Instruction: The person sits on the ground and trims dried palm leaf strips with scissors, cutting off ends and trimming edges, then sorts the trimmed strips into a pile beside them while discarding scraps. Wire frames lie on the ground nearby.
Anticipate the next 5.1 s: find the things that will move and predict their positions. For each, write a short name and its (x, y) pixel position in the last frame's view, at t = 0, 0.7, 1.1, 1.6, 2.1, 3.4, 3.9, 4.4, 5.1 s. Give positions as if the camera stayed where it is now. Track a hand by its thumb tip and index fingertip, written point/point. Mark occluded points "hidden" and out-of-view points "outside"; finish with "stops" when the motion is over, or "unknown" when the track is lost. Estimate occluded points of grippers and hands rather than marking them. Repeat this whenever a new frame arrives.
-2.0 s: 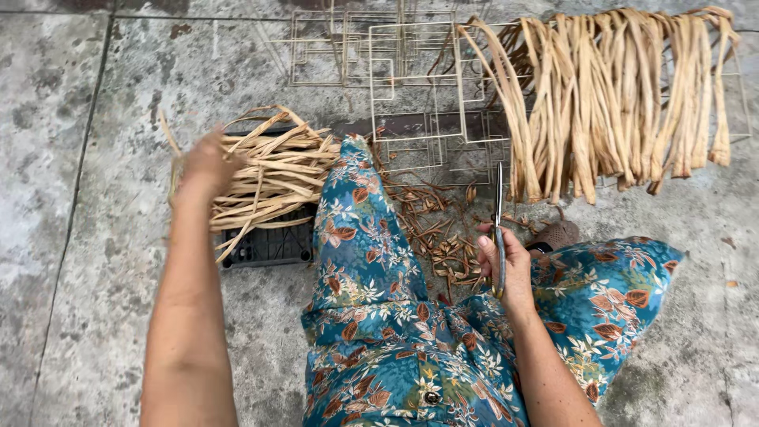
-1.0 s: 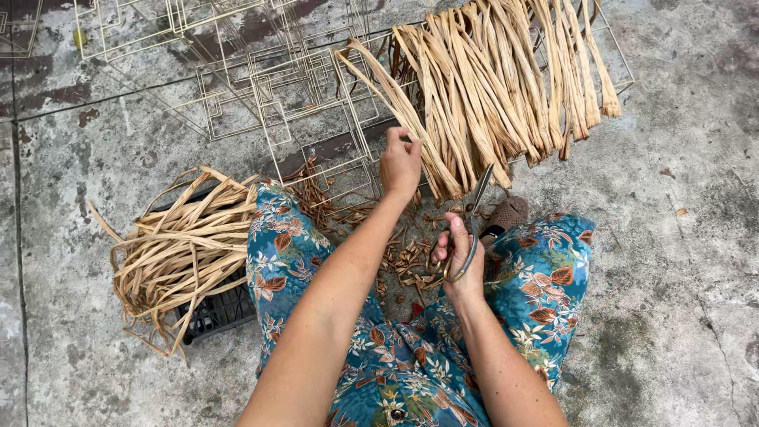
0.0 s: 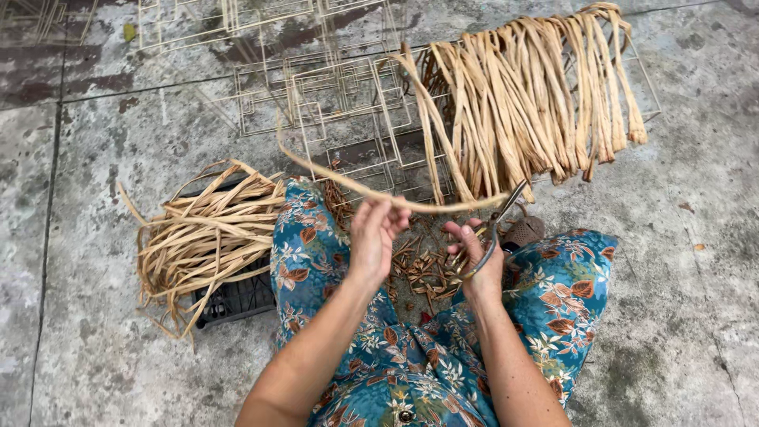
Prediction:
metal scissors: (491, 225) (506, 243) (511, 240) (480, 244) (439, 255) (373, 269) (374, 293) (428, 251) (435, 248)
long slender dried leaf strip: (368, 192) (355, 274) (355, 276) (340, 267) (326, 265) (350, 301) (337, 282) (321, 307) (313, 310)
left hand: (387, 202)/(393, 201) (387, 285)/(387, 278) (423, 302)/(427, 307) (432, 237)/(435, 230) (426, 235)/(425, 224) (450, 322)/(458, 296) (319, 217)/(329, 206) (352, 251)/(361, 242) (340, 249)/(351, 242)
right hand: (467, 228)/(470, 221) (481, 250)/(474, 236) (465, 252)/(480, 236) (443, 260)/(460, 236) (417, 272)/(439, 237) (390, 313)/(378, 294) (373, 330)/(366, 305) (414, 269)/(416, 246) (418, 263)/(422, 241)

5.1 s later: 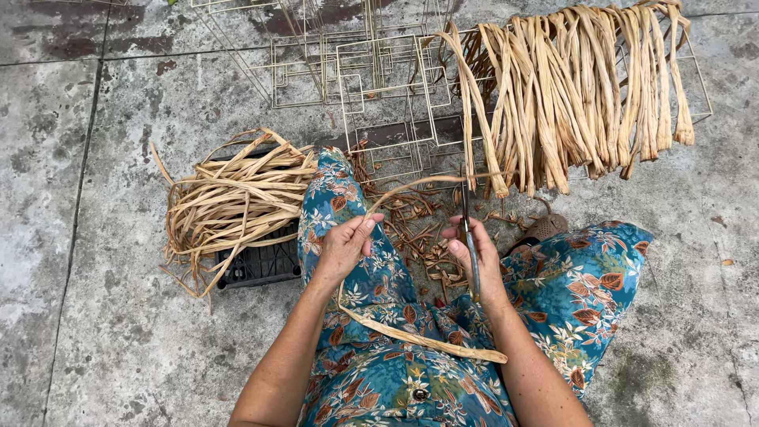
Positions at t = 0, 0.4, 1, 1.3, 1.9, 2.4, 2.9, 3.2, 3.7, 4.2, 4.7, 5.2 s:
metal scissors: (467, 230) (474, 221) (444, 234) (506, 212) (527, 211) (540, 215) (531, 213) (529, 212) (530, 212) (529, 214) (528, 204) (521, 235)
long slender dried leaf strip: (344, 275) (342, 275) (404, 248) (449, 250) (105, 199) hidden hidden hidden hidden hidden hidden hidden
dried leaf strip with thick end: (482, 116) (482, 116) (482, 116) (482, 116) (482, 116) (482, 116) (482, 116) (482, 116) (476, 110) (336, 49) (352, 239) (347, 259)
left hand: (372, 222)/(382, 216) (367, 219)/(378, 214) (437, 214)/(441, 193) (447, 266)/(451, 271) (104, 199)/(129, 177) (276, 161)/(248, 152) (479, 163)/(465, 152) (479, 155)/(471, 143) (494, 173)/(493, 152) (381, 102)/(372, 78) (436, 240)/(435, 227) (461, 261)/(463, 242)
right hand: (450, 242)/(454, 222) (454, 238)/(456, 228) (420, 259)/(424, 234) (474, 224)/(484, 214) (500, 216)/(511, 206) (513, 216)/(520, 209) (505, 214)/(512, 206) (506, 213)/(511, 206) (506, 215)/(511, 206) (506, 216)/(510, 207) (491, 219)/(510, 196) (470, 237)/(495, 212)

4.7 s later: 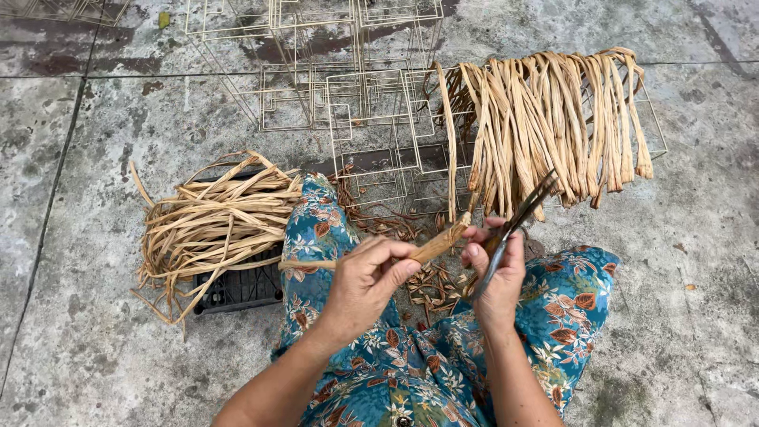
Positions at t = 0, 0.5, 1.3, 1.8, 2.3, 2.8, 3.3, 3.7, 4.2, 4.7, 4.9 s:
metal scissors: (506, 231) (500, 261) (443, 288) (447, 288) (508, 282) (657, 320) (525, 319) (483, 301) (430, 298) (431, 284) (400, 283)
dried leaf strip with thick end: (338, 263) (334, 283) (314, 287) (316, 294) (339, 285) (415, 265) (358, 307) (367, 319) (371, 287) (338, 226) (279, 225)
left hand: (420, 265)/(419, 253) (444, 286)/(446, 267) (416, 267)/(415, 263) (422, 269)/(420, 271) (427, 308)/(435, 303) (309, 228)/(318, 218) (369, 266)/(386, 264) (394, 290)/(406, 290) (368, 264)/(388, 277) (337, 260)/(335, 230) (408, 310)/(408, 298)
right hand: (472, 246)/(489, 224) (452, 262)/(476, 239) (408, 324)/(444, 262) (419, 314)/(435, 280) (462, 289)/(480, 267) (606, 326)/(622, 300) (495, 324)/(516, 279) (462, 326)/(466, 289) (407, 337)/(418, 294) (418, 306)/(425, 276) (384, 300)/(392, 262)

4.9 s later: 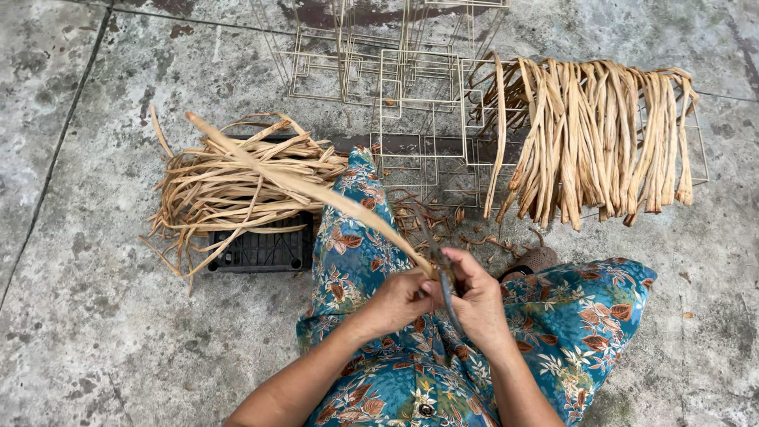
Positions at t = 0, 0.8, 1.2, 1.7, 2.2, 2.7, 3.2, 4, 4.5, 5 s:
metal scissors: (444, 273) (487, 244) (518, 262) (522, 259) (516, 259) (516, 259) (515, 258) (568, 285) (499, 303) (497, 298)
dried leaf strip with thick end: (326, 196) (236, 175) hidden hidden hidden hidden hidden hidden hidden hidden
dried leaf strip with dark tip: (502, 133) (502, 133) (502, 133) (502, 133) (505, 135) (495, 123) (407, 186) (435, 337) (443, 334) (435, 348)
left hand: (443, 300)/(443, 288) (247, 174)/(251, 175) (422, 182)/(428, 176) (492, 212)/(507, 191) (501, 209)/(511, 189) (495, 192)/(504, 162) (438, 243)/(428, 222) (497, 298)/(499, 293) (476, 270)/(480, 265) (484, 279)/(481, 277)
right hand: (425, 287)/(437, 250) (467, 255)/(477, 238) (498, 260)/(504, 256) (502, 259)/(505, 253) (494, 259)/(497, 253) (497, 260)/(499, 253) (494, 259)/(498, 252) (511, 290)/(546, 268) (465, 325)/(501, 278) (464, 324)/(490, 286)

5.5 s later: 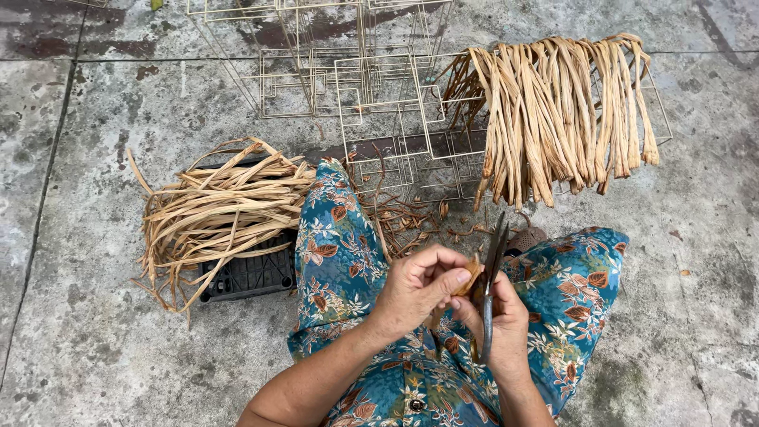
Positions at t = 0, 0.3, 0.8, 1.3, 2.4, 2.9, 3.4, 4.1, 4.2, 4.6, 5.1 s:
metal scissors: (487, 285) (625, 296) (587, 384) (494, 258) (557, 239) (550, 234) (556, 201) (541, 198) (541, 198) (539, 198) (517, 227)
dried leaf strip with dark tip: (429, 320) (468, 312) (417, 324) (386, 327) (365, 282) (196, 209) hidden hidden hidden hidden hidden
dried leaf strip with brown end: hidden hidden hidden hidden hidden hidden hidden (492, 114) (491, 115) (388, 63) (377, 193)
left hand: (460, 274)/(463, 266) (468, 335)/(482, 347) (366, 225)/(391, 221) (411, 272)/(424, 271) (316, 239)/(329, 245) (149, 204)/(150, 207) (357, 164)/(361, 155) (488, 148)/(483, 148) (490, 139)/(484, 141) (391, 111)/(372, 86) (419, 219)/(422, 205)
right hand: (452, 299)/(467, 271) (567, 301)/(588, 278) (585, 415)/(574, 401) (484, 285)/(481, 251) (548, 246)/(538, 235) (536, 240)/(529, 228) (543, 202)/(541, 196) (524, 200)/(521, 196) (524, 199)/(522, 194) (522, 202)/(520, 197) (494, 241)/(499, 221)

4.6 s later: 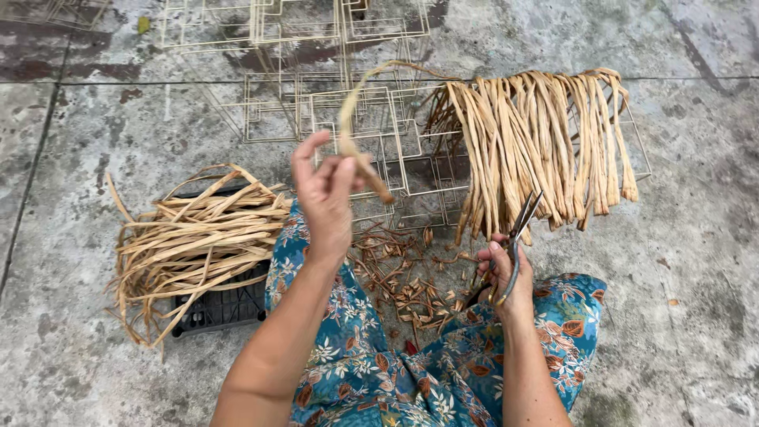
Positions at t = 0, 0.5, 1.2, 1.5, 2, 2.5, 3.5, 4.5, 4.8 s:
metal scissors: (512, 241) (484, 279) (441, 365) (439, 357) (445, 342) (429, 317) (430, 329) (476, 287) (494, 282)
dried leaf strip with brown end: (346, 113) (332, 250) (358, 411) (363, 407) (375, 403) (320, 347) (333, 378) (79, 213) hidden
left hand: (347, 164)/(327, 138) (373, 280)/(377, 264) (387, 348)/(400, 368) (400, 350)/(398, 348) (392, 337)/(404, 339) (250, 271)/(244, 256) (388, 309)/(401, 299) (140, 232)/(104, 196) (276, 226)/(266, 200)
right hand: (495, 245)/(494, 238) (459, 295)/(467, 271) (413, 394)/(428, 337) (408, 383)/(426, 340) (399, 378)/(420, 336) (429, 336)/(437, 309) (407, 359)/(422, 320) (461, 300)/(459, 290) (480, 291)/(478, 282)

